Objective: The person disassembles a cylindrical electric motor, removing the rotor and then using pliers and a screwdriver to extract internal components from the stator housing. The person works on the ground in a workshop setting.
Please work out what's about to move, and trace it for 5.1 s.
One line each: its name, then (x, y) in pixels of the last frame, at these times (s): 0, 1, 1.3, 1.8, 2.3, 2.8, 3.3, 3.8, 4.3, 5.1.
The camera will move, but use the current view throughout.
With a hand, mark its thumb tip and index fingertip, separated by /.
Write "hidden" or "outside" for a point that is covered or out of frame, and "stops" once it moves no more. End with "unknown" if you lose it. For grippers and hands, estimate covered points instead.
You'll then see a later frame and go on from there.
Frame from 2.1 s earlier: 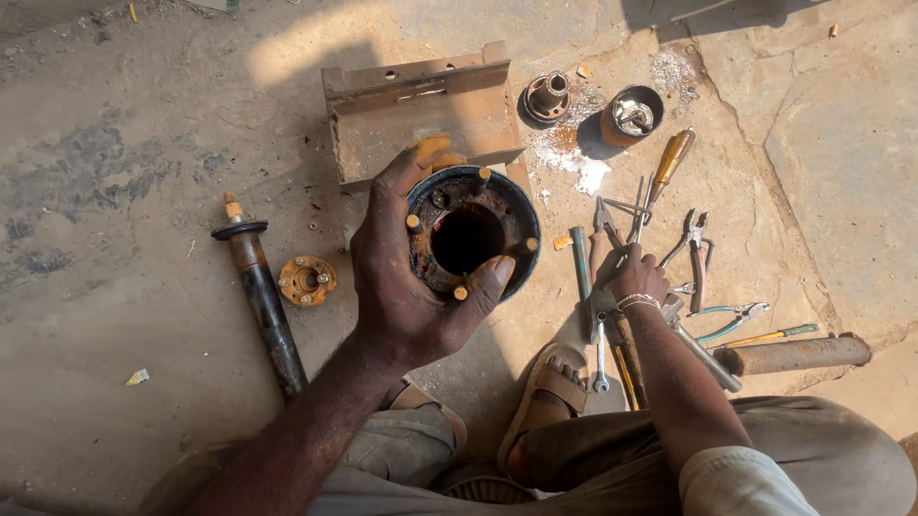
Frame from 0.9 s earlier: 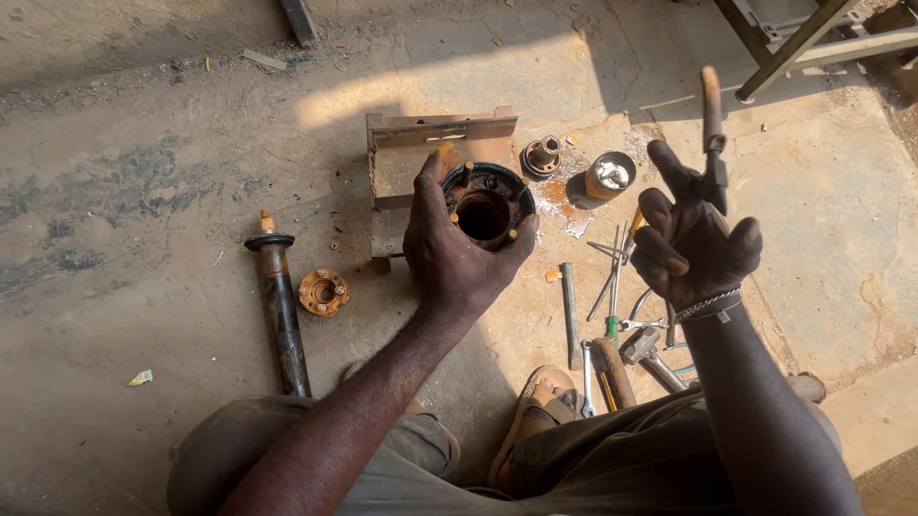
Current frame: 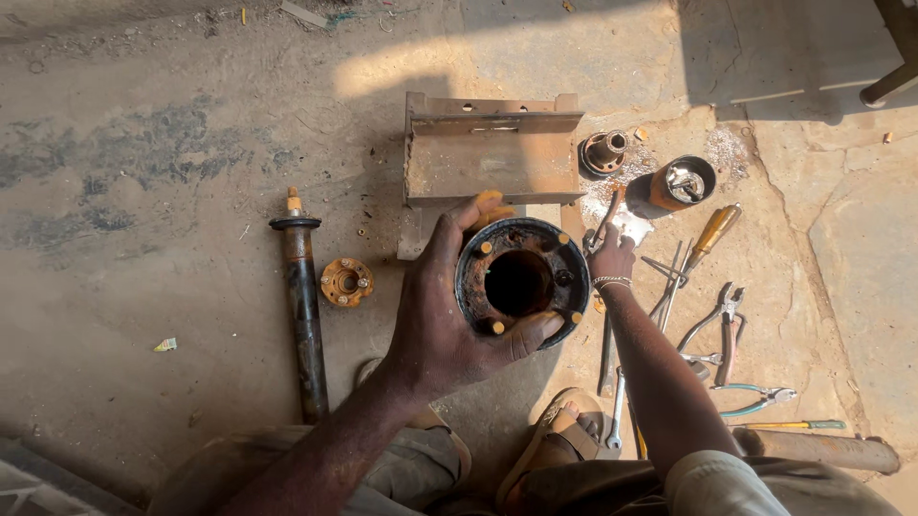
cylindrical motor stator housing: (521, 284) (528, 264) (534, 251) (548, 256) (547, 257) (530, 259) (526, 260) (528, 264) (531, 254) (533, 255)
long-nose pliers with brown handles: (605, 226) (703, 215) hidden hidden hidden hidden (582, 285) hidden hidden (544, 340)
left hand: (556, 325)/(494, 195) (553, 301)/(537, 146) (554, 280)/(533, 170) (552, 290)/(521, 207) (550, 287)/(523, 209) (530, 290)/(545, 199) (527, 298)/(537, 205) (601, 378)/(510, 217) (557, 290)/(507, 129) (548, 300)/(510, 113)
right hand: (582, 242)/(603, 212) (722, 191)/(774, 111) outside/(898, 103) (673, 270)/(620, 218) (804, 121)/(709, 138) (705, 204)/(641, 173) (664, 143)/(600, 149) outside/(877, 192) outside/(813, 293) (683, 329)/(612, 252)

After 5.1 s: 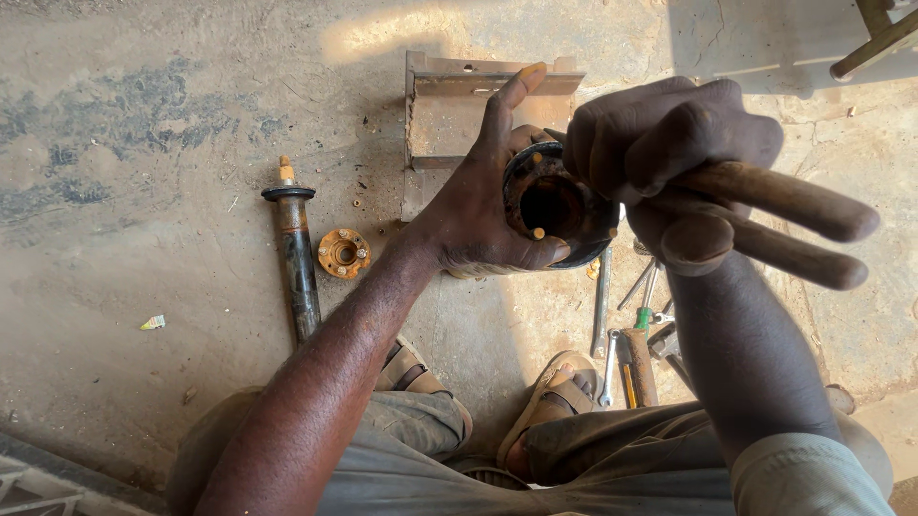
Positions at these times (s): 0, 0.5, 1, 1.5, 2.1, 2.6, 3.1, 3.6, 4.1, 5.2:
cylindrical motor stator housing: (552, 209) (559, 209) (552, 213) (546, 214) (548, 214) (546, 212) (538, 211) (547, 212) (533, 212) (545, 211)
long-nose pliers with brown handles: (703, 198) (651, 61) (694, 127) (664, 107) (672, 103) (641, 78) (637, 30) outside (684, 165) (585, 42)
left hand: (567, 253)/(531, 67) (576, 240)/(541, 64) (564, 249)/(528, 63) (556, 247)/(512, 69) (557, 245)/(522, 62) (563, 238)/(517, 59) (554, 232)/(515, 59) (564, 245)/(524, 63) (544, 231)/(513, 80) (546, 241)/(513, 84)
right hand: (733, 248)/(650, 191) outside/(674, 45) (786, 161)/(660, 138) (662, 142)/(592, 122) (699, 120)/(605, 117) (630, 95)/(575, 104) (648, 26)/(581, 82) outside (717, 217)/(629, 159) (590, 14)/(540, 65)

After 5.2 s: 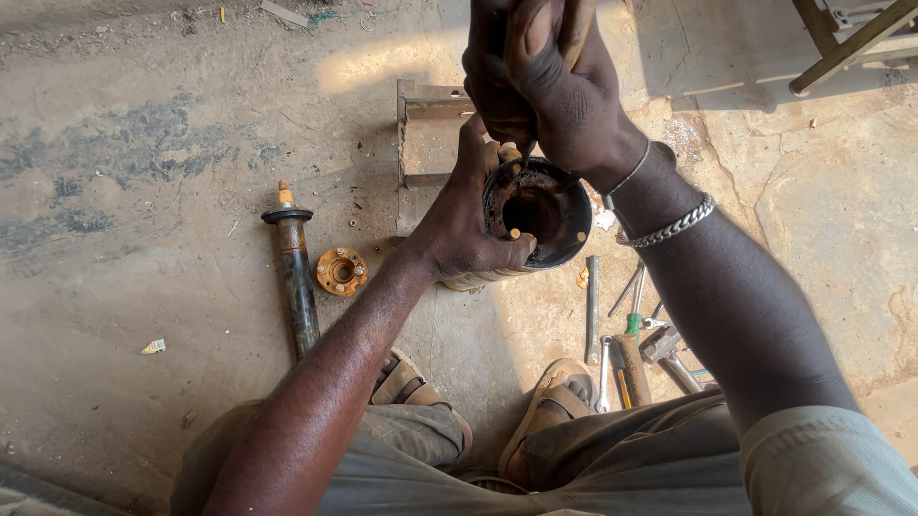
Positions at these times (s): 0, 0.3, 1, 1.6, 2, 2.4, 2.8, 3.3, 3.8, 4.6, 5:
cylindrical motor stator housing: (531, 218) (532, 220) (534, 220) (515, 258) (518, 213) (534, 210) stops
long-nose pliers with brown handles: (552, 64) (603, 125) (581, 114) (488, 181) (713, 178) (660, 250) (649, 258) (634, 270) (624, 258) (611, 262) (639, 264)
left hand: (534, 246)/(496, 105) (536, 248)/(495, 103) (535, 244)/(503, 106) (526, 246)/(494, 118) (521, 237)/(505, 114) (520, 261)/(499, 137) (546, 267)/(530, 146) (535, 257)/(517, 110) (548, 275)/(536, 111) (527, 146)/(490, 32) (552, 291)/(558, 128)
right hand: (553, 41)/(517, 85) (657, 158)/(571, 145) (588, 153)/(539, 144) (471, 253)/(489, 189) (656, 147)/(664, 142) (598, 271)/(637, 246) (597, 279)/(628, 270) (594, 284)/(623, 271) (588, 271)/(621, 244) (578, 291)/(606, 251) (598, 291)/(630, 232)

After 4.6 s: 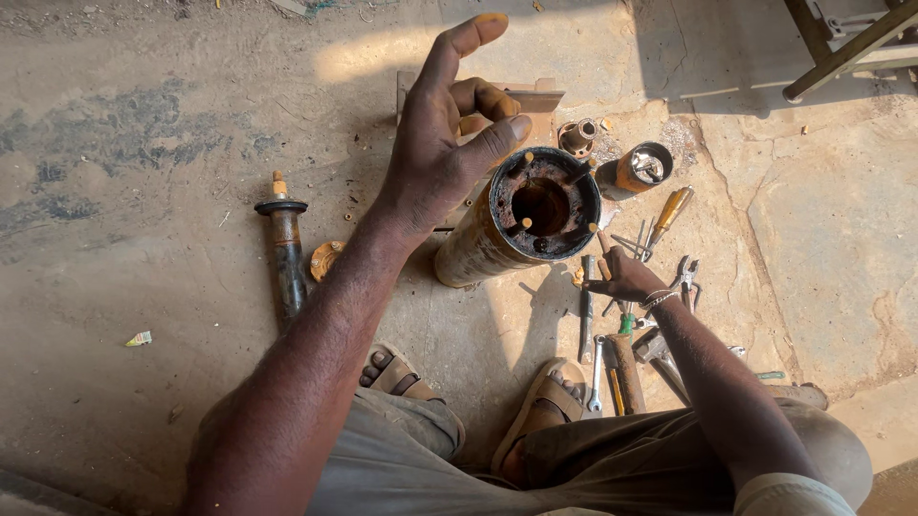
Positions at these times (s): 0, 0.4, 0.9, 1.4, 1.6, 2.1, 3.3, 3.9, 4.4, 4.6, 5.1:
long-nose pliers with brown handles: (608, 261) (634, 265) stops
flat steel chisel: (585, 308) (585, 308) (585, 308) (585, 295) (610, 227) (748, 87) (657, 73) (719, 59) (779, 92) (611, 214) (568, 293)
left hand: (534, 141)/(499, 23) (554, 288)/(566, 123) (554, 283)/(562, 143) (537, 306)/(528, 97) (546, 284)/(521, 102) (566, 260)/(517, 124) (573, 262)/(524, 130) (567, 262)/(518, 127) (562, 262)/(521, 125) (547, 267)/(519, 128) (534, 294)/(512, 157)
right hand: (572, 290)/(601, 251) (592, 291)/(625, 233) (620, 274)/(658, 250) (569, 306)/(588, 295) (591, 237)/(598, 221) (694, 97)/(809, 16) (611, 87)/(689, 30) (735, 41)/outside (703, 97)/(748, 72) (584, 226)/(599, 216) (614, 267)/(631, 237)

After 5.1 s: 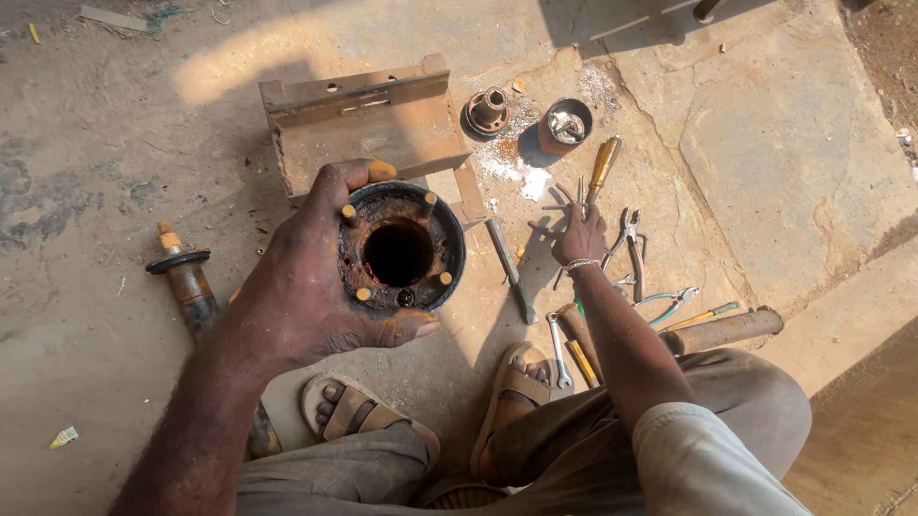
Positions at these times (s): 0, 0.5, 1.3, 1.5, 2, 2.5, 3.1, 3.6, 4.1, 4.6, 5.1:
long-nose pliers with brown handles: (565, 222) (566, 215) (505, 405) (463, 380) (440, 351) hidden (368, 383) (317, 192) (342, 271) (375, 373) (342, 406)
left hand: (435, 332)/(383, 177) (455, 307)/(402, 159) (483, 257)/(339, 111) (473, 266)/(325, 100) (471, 268)/(298, 107) (475, 279)/(300, 110) (479, 278)/(315, 109) (484, 278)/(306, 114) (479, 279)/(299, 108) (478, 274)/(312, 105) (482, 278)/(310, 101)
right hand: (557, 234)/(568, 199) (559, 222)/(591, 185) (574, 162)/(537, 111) (547, 206)/(494, 146) (533, 235)/(489, 171) (578, 258)/(505, 193) (556, 226)/(497, 175) (444, 24)/(408, 63) unknown

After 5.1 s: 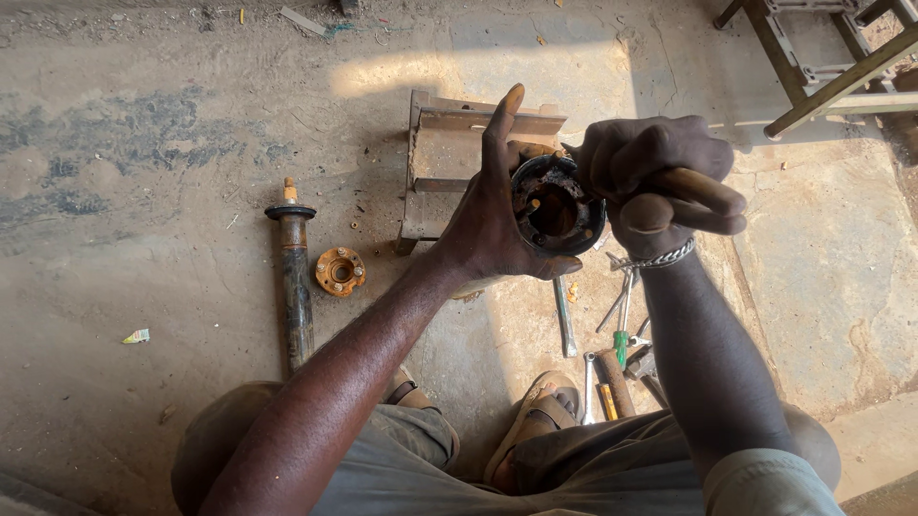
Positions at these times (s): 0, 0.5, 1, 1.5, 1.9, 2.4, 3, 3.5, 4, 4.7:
long-nose pliers with brown handles: (663, 186) (680, 193) (667, 224) (680, 211) (680, 164) (624, 89) (614, 68) (605, 60) outside (606, 305)
left hand: (581, 268)/(508, 94) (582, 262)/(513, 97) (582, 265)/(512, 94) (579, 265)/(511, 97) (582, 263)/(512, 94) (580, 266)/(513, 94) (576, 267)/(513, 97) (574, 274)/(512, 102) (568, 277)/(524, 93) (559, 263)/(539, 144)
right hand: (680, 224)/(624, 187) (713, 238)/(649, 195) (728, 264)/(654, 215) (750, 246)/(673, 219) (715, 169)/(643, 167) (652, 34)/(607, 67) outside/(597, 68) outside/(594, 42) outside (567, 309)/(615, 289)

